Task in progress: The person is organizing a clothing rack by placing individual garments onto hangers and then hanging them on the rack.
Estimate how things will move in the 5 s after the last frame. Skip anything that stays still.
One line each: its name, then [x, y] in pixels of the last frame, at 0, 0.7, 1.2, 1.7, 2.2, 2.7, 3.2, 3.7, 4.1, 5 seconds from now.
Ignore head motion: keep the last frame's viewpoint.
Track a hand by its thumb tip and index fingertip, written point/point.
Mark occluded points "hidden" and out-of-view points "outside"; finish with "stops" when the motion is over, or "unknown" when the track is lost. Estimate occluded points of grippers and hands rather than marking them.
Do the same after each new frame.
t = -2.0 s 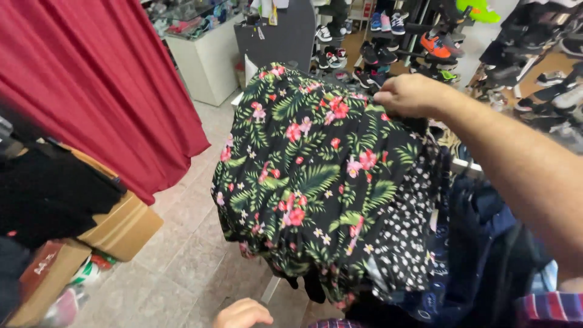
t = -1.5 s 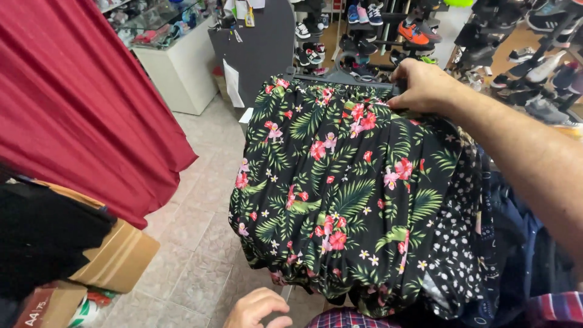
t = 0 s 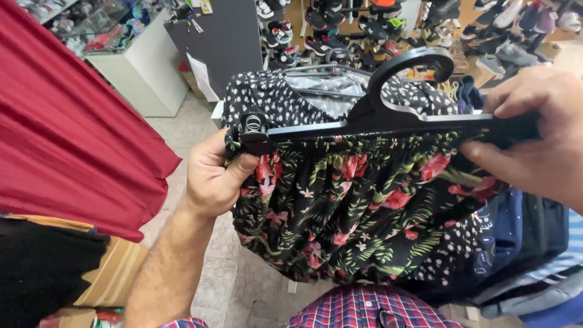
black tropical floral shorts: [351, 205] outside outside outside outside outside outside outside outside outside
black clip hanger: [387, 120] [468, 279] outside outside outside outside outside outside outside outside
left hand: [253, 158]/[262, 137] [385, 318]/[364, 301] outside/[452, 326] outside/[445, 322] outside outside outside outside outside outside
right hand: [464, 141]/[510, 109] [540, 325]/[518, 258] outside outside outside outside outside outside outside outside

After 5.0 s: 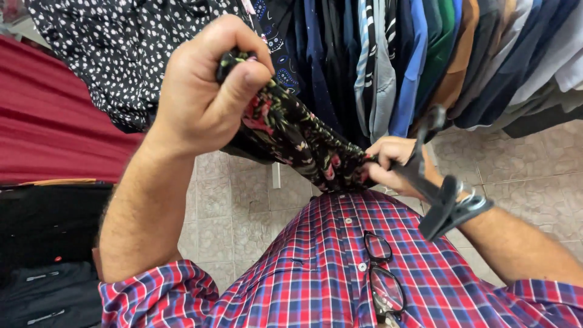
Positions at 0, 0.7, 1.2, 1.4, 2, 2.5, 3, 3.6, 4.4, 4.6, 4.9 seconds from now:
black tropical floral shorts: [301, 141] [376, 93] [350, 77] [356, 48] outside outside outside outside outside outside outside
black clip hanger: [424, 178] outside outside outside outside outside outside outside outside outside outside
left hand: [261, 67]/[265, 70] [267, 55]/[243, 42] [259, 43]/[245, 32] [252, 3]/outside outside outside outside outside outside outside outside
right hand: [366, 164]/[393, 171] outside unknown

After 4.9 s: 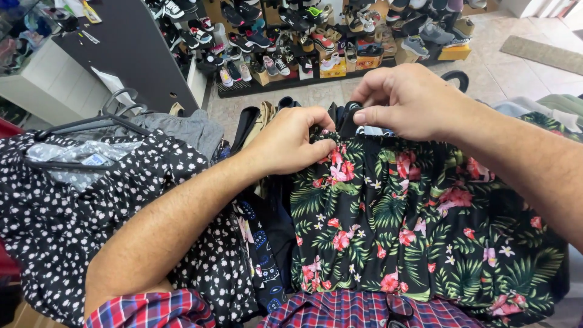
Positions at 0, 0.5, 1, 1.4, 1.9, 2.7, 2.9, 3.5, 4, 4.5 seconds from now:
black tropical floral shorts: [419, 219] [421, 218] [415, 229] [409, 223] [400, 219] [412, 226] [413, 221] [415, 214] stops
black clip hanger: [446, 100] [446, 104] [348, 132] [413, 127] [406, 122] [411, 99] [414, 88] [419, 92] [435, 123] [431, 125]
left hand: [330, 144]/[335, 134] [331, 138]/[335, 134] [332, 143]/[331, 137] [327, 147]/[322, 143] [314, 149]/[315, 144] [534, 126]/[523, 80] [531, 111]/[521, 94] [550, 116]/[532, 100] [555, 113]/[537, 102] [550, 112]/[532, 104]
right hand: [356, 120]/[355, 108] [349, 132]/[350, 121] [366, 129]/[365, 97] [487, 131]/[470, 109] [478, 148]/[460, 107] [487, 137]/[502, 99] [487, 142]/[525, 78] [550, 135]/[545, 127] outside/[581, 128] [580, 124]/[582, 122]

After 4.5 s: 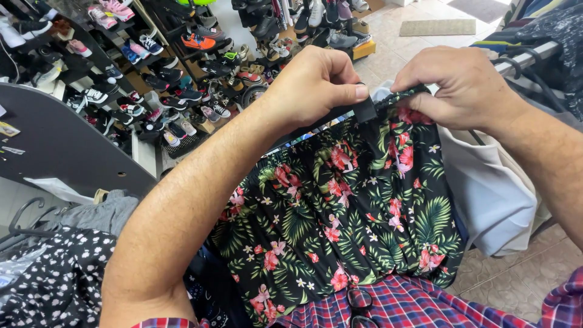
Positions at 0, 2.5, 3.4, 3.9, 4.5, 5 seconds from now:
black shorts with small white print: [64, 278] hidden hidden outside outside outside
thin black plastic hanger: [14, 235] hidden hidden outside outside outside

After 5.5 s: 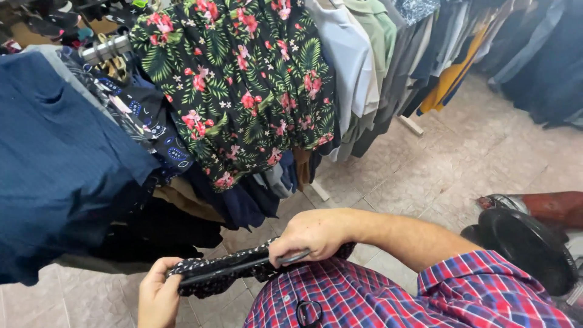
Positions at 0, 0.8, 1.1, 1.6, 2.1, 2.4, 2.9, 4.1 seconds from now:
black shorts with small white print: [232, 271] [209, 274] [196, 252] [223, 237] [219, 254] [232, 237] [249, 239] [224, 240]
thin black plastic hanger: [255, 264] [314, 178] [312, 188] [301, 189] [313, 186] [287, 210] [259, 220] [171, 226]
left hand: [181, 274]/[187, 266] [194, 249]/[197, 247] [181, 239]/[180, 236] [185, 235]/[181, 231] [194, 232]/[187, 237] [219, 230]/[208, 237] [245, 232]/[239, 225] [165, 235]/[147, 245]
right hand: [287, 261]/[280, 266] [304, 180]/[310, 179] [319, 190]/[321, 180] [303, 180]/[307, 184] [318, 176]/[325, 180] [288, 205]/[302, 209] [268, 224]/[271, 219] [282, 207]/[292, 190]

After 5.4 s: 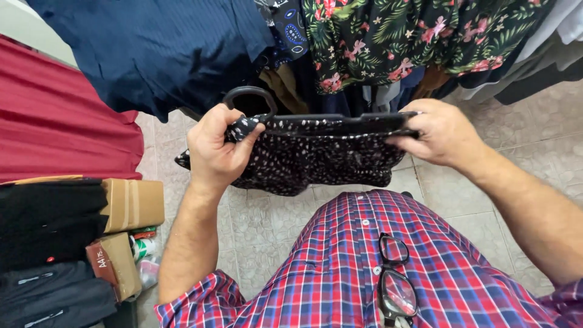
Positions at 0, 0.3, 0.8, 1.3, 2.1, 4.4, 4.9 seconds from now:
black shorts with small white print: [314, 157] [337, 143] [345, 146] [357, 123] [382, 116] outside outside
thin black plastic hanger: [269, 117] [294, 122] [331, 112] [388, 76] [402, 58] hidden hidden
left hand: [261, 123]/[242, 126] [284, 128]/[262, 133] [301, 144]/[283, 130] [255, 131]/[255, 131] [265, 136]/[239, 93] [143, 14]/[142, 12] outside
right hand: [385, 141]/[395, 132] [394, 129]/[416, 125] [396, 127]/[391, 108] [453, 81]/[442, 72] [473, 74]/[464, 60] unknown

